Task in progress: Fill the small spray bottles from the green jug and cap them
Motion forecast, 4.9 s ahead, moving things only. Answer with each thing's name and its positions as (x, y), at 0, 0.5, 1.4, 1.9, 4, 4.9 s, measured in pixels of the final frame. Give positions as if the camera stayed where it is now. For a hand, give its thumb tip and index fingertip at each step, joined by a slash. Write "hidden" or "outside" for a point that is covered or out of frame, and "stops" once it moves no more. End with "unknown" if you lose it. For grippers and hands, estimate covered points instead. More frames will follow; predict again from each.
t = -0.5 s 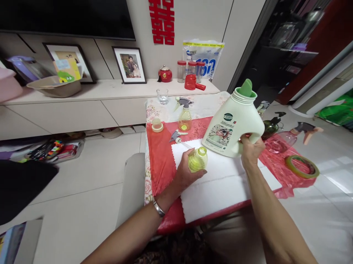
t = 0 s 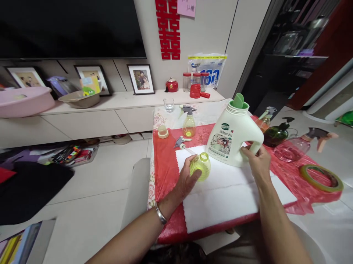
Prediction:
grey trigger spray head: (181, 142) (181, 142) (179, 137) (174, 144) (254, 153) (212, 152)
left hand: (201, 169)/(197, 156) (190, 156)/(192, 153) (182, 147)/(187, 149) (171, 137)/(167, 126) (199, 160)/(204, 153) (209, 157)/(210, 152)
right hand: (243, 148)/(246, 142) (262, 156)/(272, 145) (274, 159)/(281, 152) (295, 159)/(304, 153) (258, 161)/(268, 149) (217, 158)/(217, 148)

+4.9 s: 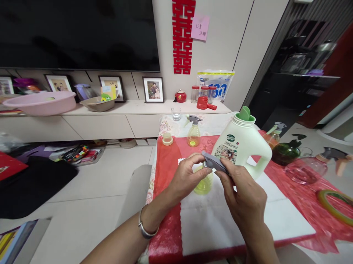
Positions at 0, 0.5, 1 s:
left hand: (212, 168)/(213, 163) (210, 167)/(209, 159) (208, 167)/(206, 159)
right hand: (220, 170)/(221, 159) (228, 167)/(222, 162) (210, 171)/(209, 165)

